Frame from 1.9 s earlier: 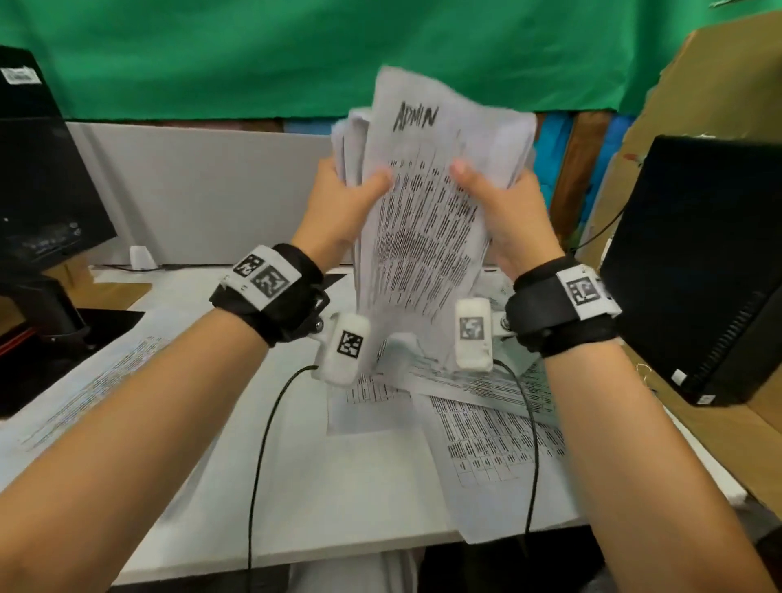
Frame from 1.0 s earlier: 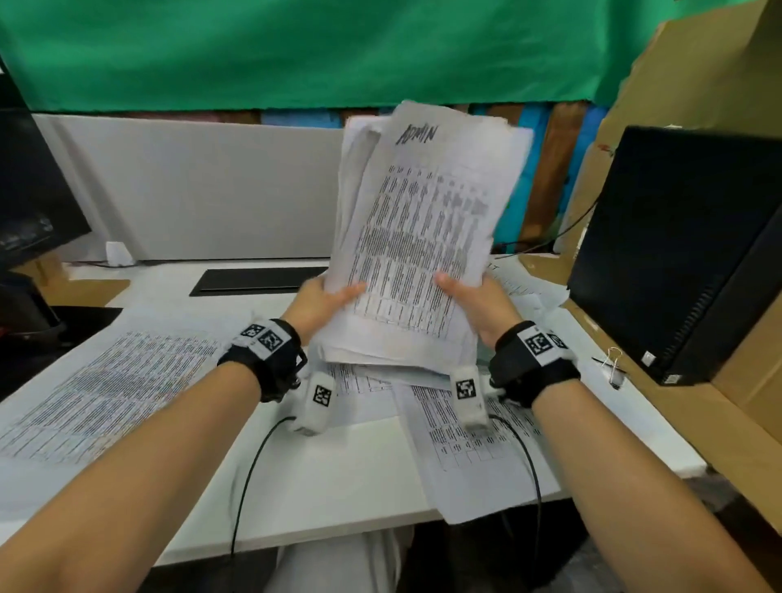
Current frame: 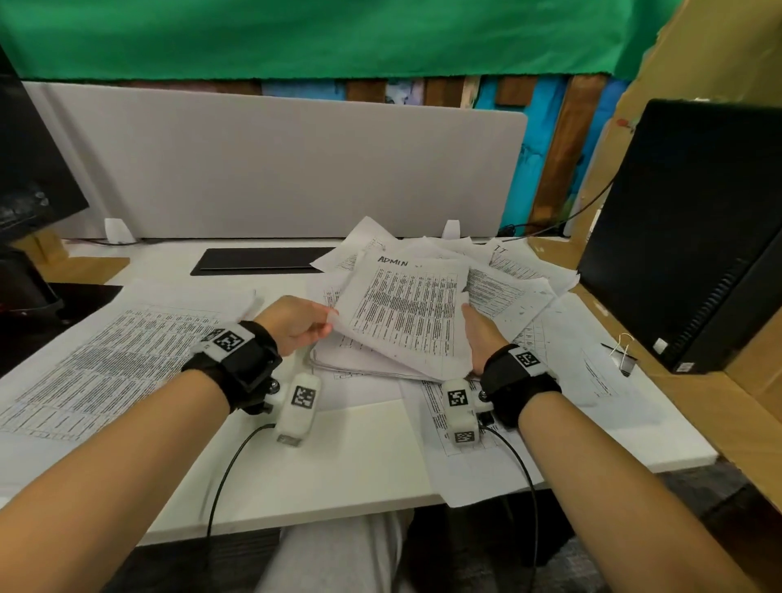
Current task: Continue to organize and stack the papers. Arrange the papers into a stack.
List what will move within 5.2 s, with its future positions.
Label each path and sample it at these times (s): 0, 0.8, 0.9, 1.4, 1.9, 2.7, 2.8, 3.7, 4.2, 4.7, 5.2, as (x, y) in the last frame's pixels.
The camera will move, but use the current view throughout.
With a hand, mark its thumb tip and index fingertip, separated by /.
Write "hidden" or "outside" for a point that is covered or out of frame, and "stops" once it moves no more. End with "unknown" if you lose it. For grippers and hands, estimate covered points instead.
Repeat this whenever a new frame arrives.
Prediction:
paper stack with ADMIN sheet: (403, 312) (394, 314) (396, 314) (419, 173) (411, 252) (409, 304) (405, 310) (408, 316) (407, 311) (413, 305) (404, 331)
printed sheet: (360, 385) (360, 385) (360, 385) (360, 385) (360, 385) (362, 183) (380, 213) (413, 296) (414, 293) (418, 288) hidden
printed sheet marked IT: (503, 297) (503, 297) (503, 297) (503, 297) (503, 297) (503, 297) (503, 297) (503, 297) (503, 297) (390, 221) (401, 166)
printed sheet: (357, 245) (357, 245) (357, 245) (357, 245) (357, 245) (357, 245) (357, 245) (357, 245) (372, 235) (380, 178) outside
left hand: (327, 319)/(337, 318) (311, 336)/(329, 340) (315, 339)/(329, 342) (364, 223)/(356, 210) (335, 316)/(303, 305) (308, 206)/(307, 206) (336, 240)/(335, 247) (378, 307)/(341, 285) (361, 256)/(356, 257) (366, 218)/(362, 214) (327, 78)/(305, 32)
right hand: (460, 300)/(456, 313) (439, 308)/(435, 312) (431, 323)/(437, 319) (433, 227)/(442, 217) (436, 298)/(437, 292) (440, 322)/(444, 318) (433, 304)/(443, 314) (440, 301)/(449, 314) (440, 319)/(436, 309) (450, 320)/(448, 307) (451, 321)/(449, 313)

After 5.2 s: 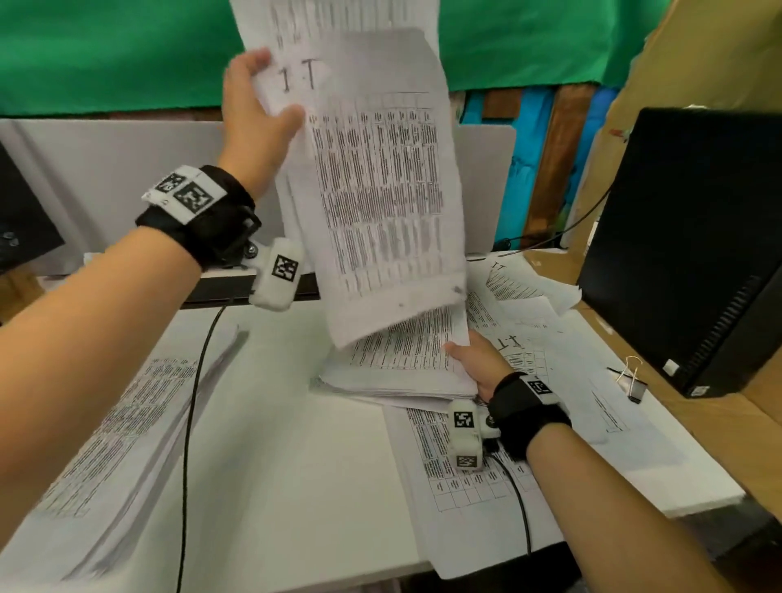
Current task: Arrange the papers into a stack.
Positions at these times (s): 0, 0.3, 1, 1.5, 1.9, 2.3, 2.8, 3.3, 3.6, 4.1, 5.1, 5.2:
paper stack with ADMIN sheet: (397, 361) (447, 366) (391, 362) (388, 353) (389, 367) (388, 355) (378, 269) (369, 280) (374, 271) (372, 281) (91, 418) (88, 416)
printed sheet marked IT: (379, 196) (370, 298) (388, 344) (388, 328) (389, 357) hidden hidden hidden hidden hidden hidden hidden
printed sheet: (336, 18) (369, 163) (356, 251) (325, 212) (372, 201) (384, 333) hidden hidden hidden hidden hidden hidden
printed papers marked IT: hidden hidden (460, 295) (460, 295) (460, 295) (460, 295) hidden hidden hidden hidden (420, 295) (414, 296)
left hand: (297, 105)/(272, 58) (319, 218)/(320, 197) (314, 272)/(327, 262) (273, 222)/(286, 204) (288, 175)/(318, 161) (318, 308)/(333, 302) (313, 281)/(310, 262) (335, 229)/(334, 199) (324, 249)/(326, 233) (337, 342)/(336, 335) outside (19, 414)/outside
right hand: (446, 349)/(444, 339) (452, 339)/(446, 340) (440, 349)/(442, 344) (445, 351)/(441, 347) (446, 351)/(441, 347) (458, 338)/(456, 347) (430, 311)/(439, 282) (405, 240)/(415, 215) (394, 260)/(407, 230) (394, 332)/(410, 327) (432, 342)/(432, 337) (426, 335)/(430, 331)

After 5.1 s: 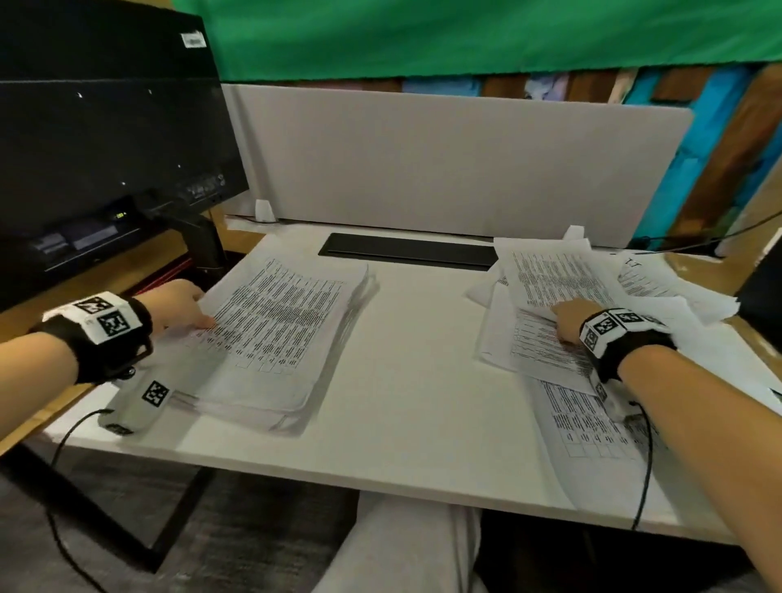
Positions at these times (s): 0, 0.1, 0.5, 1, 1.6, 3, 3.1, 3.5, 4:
printed papers marked IT: (552, 276) (546, 276) (418, 304) (459, 327) (448, 305) (479, 326) (481, 331) (457, 327) (459, 305)
bunch of printed sheets: hidden hidden hidden hidden (660, 373) (668, 277) (699, 251) (535, 296) (463, 288)
bunch of creased printed sheets: (660, 281) (660, 281) (660, 281) (660, 281) (660, 281) (660, 281) (660, 281) (660, 281) (613, 280)
left hand: (214, 326)/(204, 313) (235, 308)/(216, 275) (422, 315)/(415, 313) (413, 342)/(423, 323) (438, 288)/(451, 311) (414, 302)/(414, 289) (420, 310)/(414, 293) (419, 311)/(428, 299) (417, 301)/(414, 288)
right hand: (557, 324)/(555, 321) (552, 315)/(555, 314) (465, 350)/(448, 328) (609, 352)/(603, 339) (425, 339)/(418, 342) (752, 277)/(744, 283) (733, 278)/(738, 282) (593, 303)/(584, 305) (569, 290)/(611, 294)

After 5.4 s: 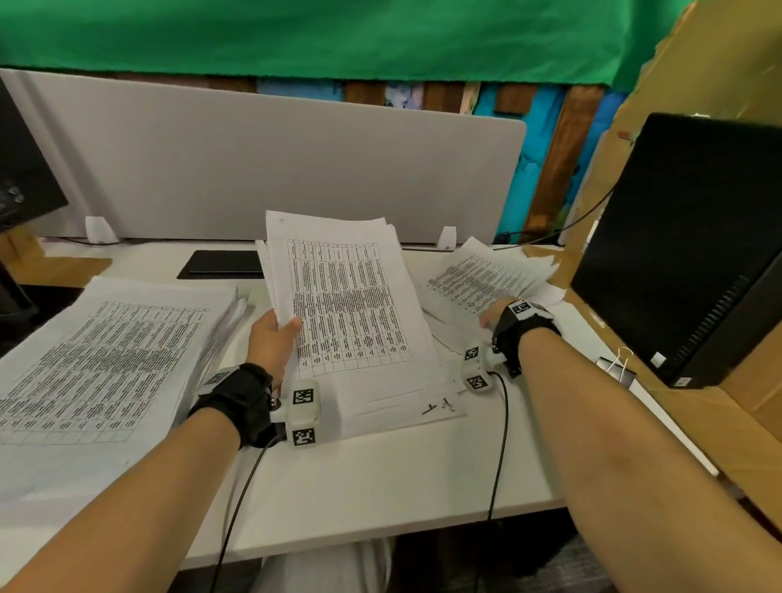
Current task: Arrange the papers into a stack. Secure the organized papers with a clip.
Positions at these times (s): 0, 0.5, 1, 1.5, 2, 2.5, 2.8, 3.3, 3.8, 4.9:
paper stack with ADMIN sheet: (104, 373) (104, 373) (104, 373) (104, 373) (104, 373) (104, 373) (104, 373) (104, 373) (104, 373) (291, 356)
printed papers marked IT: (348, 315) (348, 317) (357, 333) (364, 337) (373, 175) (384, 186) (369, 237) (378, 243) (352, 334) hidden
bunch of creased printed sheets: (483, 284) (450, 277) (425, 209) (341, 334) hidden hidden hidden hidden hidden hidden
left hand: (296, 320)/(297, 310) (293, 321)/(294, 309) (297, 325)/(299, 320) (315, 329)/(311, 317) (294, 157)/(288, 138) (327, 67)/(328, 21) (308, 202)/(291, 225) (306, 259)/(294, 276) (223, 252)/(223, 269) (236, 337)/(240, 360)
right hand: (480, 330)/(487, 326) (480, 315)/(491, 294) (492, 239)/(479, 242) (431, 354)/(424, 336) (434, 172)/(444, 166) (431, 91)/(425, 56) (404, 228)/(410, 225) (404, 278)/(411, 278) (388, 351)/(399, 360) (347, 344)/(354, 337)

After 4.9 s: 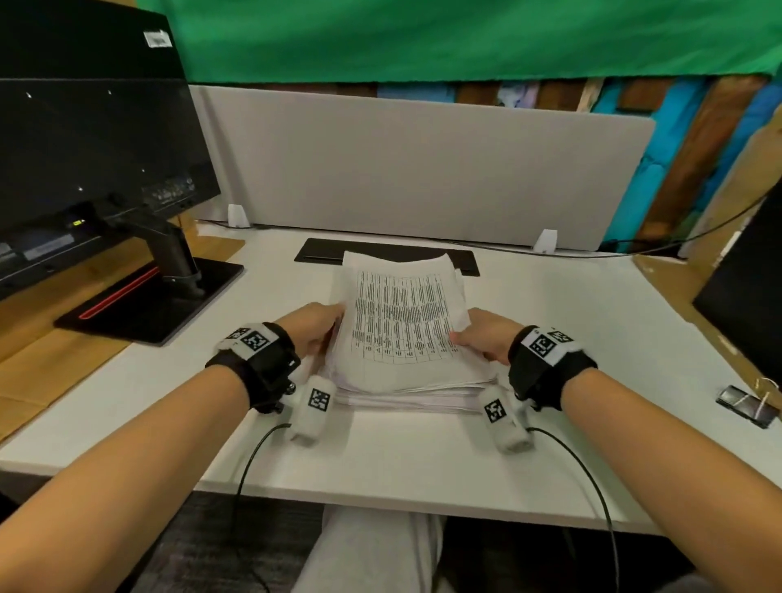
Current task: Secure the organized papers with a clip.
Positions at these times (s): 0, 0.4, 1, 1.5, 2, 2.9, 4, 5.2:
black binder clip: (747, 405) (747, 405) (747, 405) (747, 405) (747, 405) hidden (448, 277) (446, 298)
paper stack with ADMIN sheet: (401, 336) (428, 295) (470, 242) (520, 175) (524, 190) (492, 354) (464, 368) (464, 368)
left hand: (348, 315)/(350, 336) (373, 307)/(374, 284) (378, 161)/(358, 145) (439, 112)/(436, 98) (454, 179)/(449, 164) (433, 307)/(429, 320) (407, 261)/(403, 259) (435, 298)/(429, 297)
right hand: (443, 335)/(448, 329) (472, 291)/(463, 301) (516, 201)/(504, 192) (539, 128)/(535, 133) (522, 188)/(528, 184) (727, 367)/(774, 373) (463, 272)/(456, 267) (440, 257)/(439, 283)

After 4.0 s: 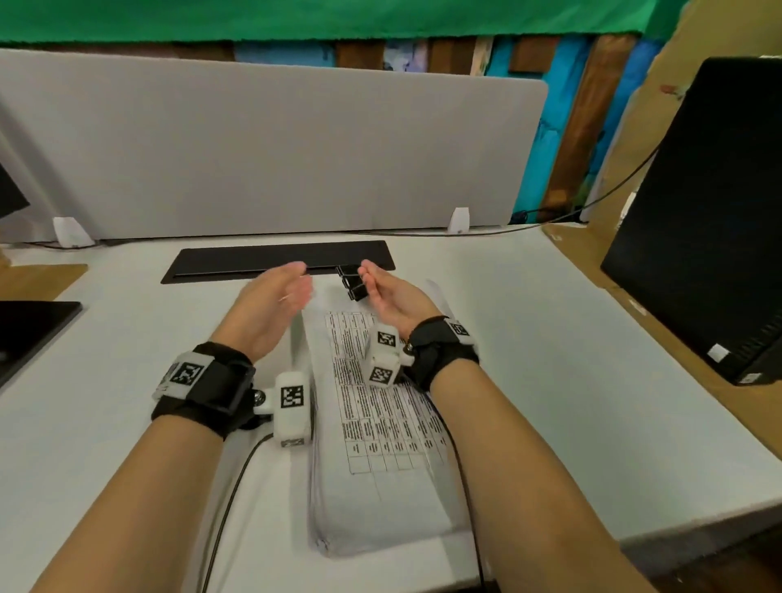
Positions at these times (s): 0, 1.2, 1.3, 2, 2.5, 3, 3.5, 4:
black binder clip: (353, 282) (350, 310) (353, 310) (415, 279) outside hidden hidden (338, 292)
paper stack with ADMIN sheet: (381, 410) (381, 410) (381, 410) (384, 406) (519, 351) hidden hidden (349, 382)
left hand: (300, 269)/(298, 265) (342, 311)/(334, 311) (346, 311)/(340, 312) (341, 310)/(353, 319) (364, 195)/(378, 153) (394, 101)/(428, 9) (236, 18)/(249, 13) (277, 362)/(274, 350)
right hand: (372, 272)/(364, 266) (341, 260)/(346, 289) (345, 260)/(349, 292) (417, 276)/(411, 278) outside/(537, 52) outside (473, 185)/(499, 150) (408, 343)/(413, 358)

